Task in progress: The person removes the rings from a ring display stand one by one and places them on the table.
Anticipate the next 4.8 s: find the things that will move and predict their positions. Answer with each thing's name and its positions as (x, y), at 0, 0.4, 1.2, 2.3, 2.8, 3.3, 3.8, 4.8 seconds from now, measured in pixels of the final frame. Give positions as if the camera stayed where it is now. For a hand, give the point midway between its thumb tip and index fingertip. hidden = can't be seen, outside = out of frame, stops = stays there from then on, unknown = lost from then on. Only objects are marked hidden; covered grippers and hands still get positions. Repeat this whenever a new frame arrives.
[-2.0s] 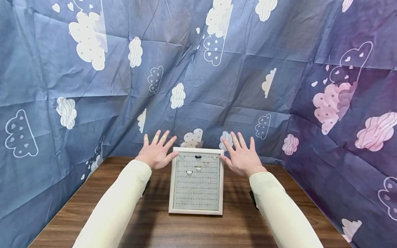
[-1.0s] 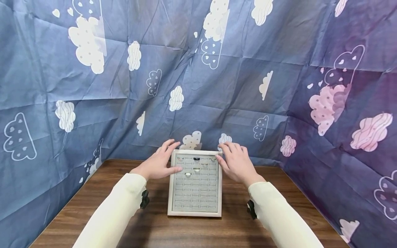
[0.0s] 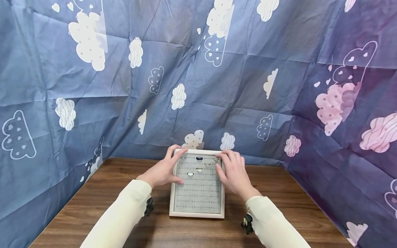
thin gold ring: (216, 159) (216, 159) (215, 159) (219, 159) (225, 158) (231, 164) (236, 175) (236, 186)
right hand: (223, 161) (222, 161) (222, 159) (227, 158) (233, 160) (240, 166) (244, 176) (243, 186)

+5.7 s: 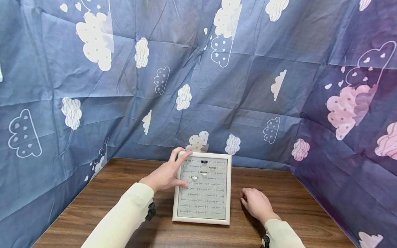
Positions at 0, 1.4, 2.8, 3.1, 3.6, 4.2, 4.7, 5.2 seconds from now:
right hand: (249, 199) (246, 189) (231, 172) (225, 171) (221, 170) stops

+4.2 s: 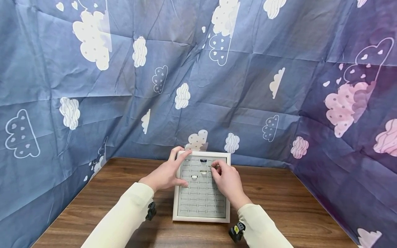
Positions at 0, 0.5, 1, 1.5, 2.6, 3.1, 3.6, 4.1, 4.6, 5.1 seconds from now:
slim gold ring: (211, 167) (212, 167) (213, 166) (216, 167) (238, 173) (247, 177) (248, 184) (248, 190) (248, 195) (248, 199)
right hand: (218, 168) (219, 168) (221, 168) (223, 169) (246, 175) (255, 178) (257, 185) (255, 192) (255, 197) (255, 200)

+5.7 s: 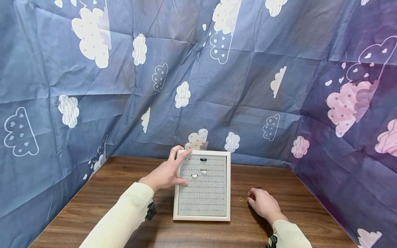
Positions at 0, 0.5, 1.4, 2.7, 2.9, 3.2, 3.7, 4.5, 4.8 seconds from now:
wide gold band ring: (203, 172) (203, 172) (203, 172) (203, 172) (203, 172) (203, 172) (203, 172) (209, 172) (215, 175)
right hand: (255, 199) (249, 185) (230, 175) (210, 173) (211, 173) (210, 173) (211, 175) (217, 176) (223, 178)

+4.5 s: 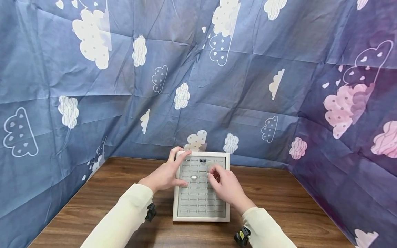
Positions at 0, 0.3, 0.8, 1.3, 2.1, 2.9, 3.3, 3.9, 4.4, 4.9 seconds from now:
wide gold band ring: (208, 173) (215, 176) (229, 178) (240, 188) (248, 209) (241, 207) stops
right hand: (216, 176) (222, 178) (235, 182) (246, 191) (254, 212) (248, 209) (248, 208) (246, 190) (239, 178) (229, 172)

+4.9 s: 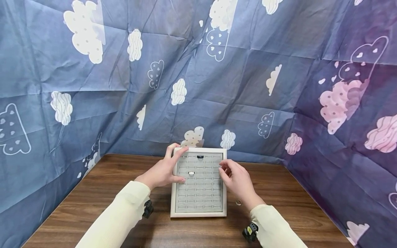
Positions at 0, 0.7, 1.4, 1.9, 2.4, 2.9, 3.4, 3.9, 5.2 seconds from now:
black band ring: (200, 157) (200, 157) (200, 157) (200, 157) (200, 157) (201, 157) (203, 155) (211, 161) (236, 172)
right hand: (226, 168) (215, 163) (208, 159) (207, 158) (207, 158) (208, 157) (211, 157) (218, 163) (244, 175)

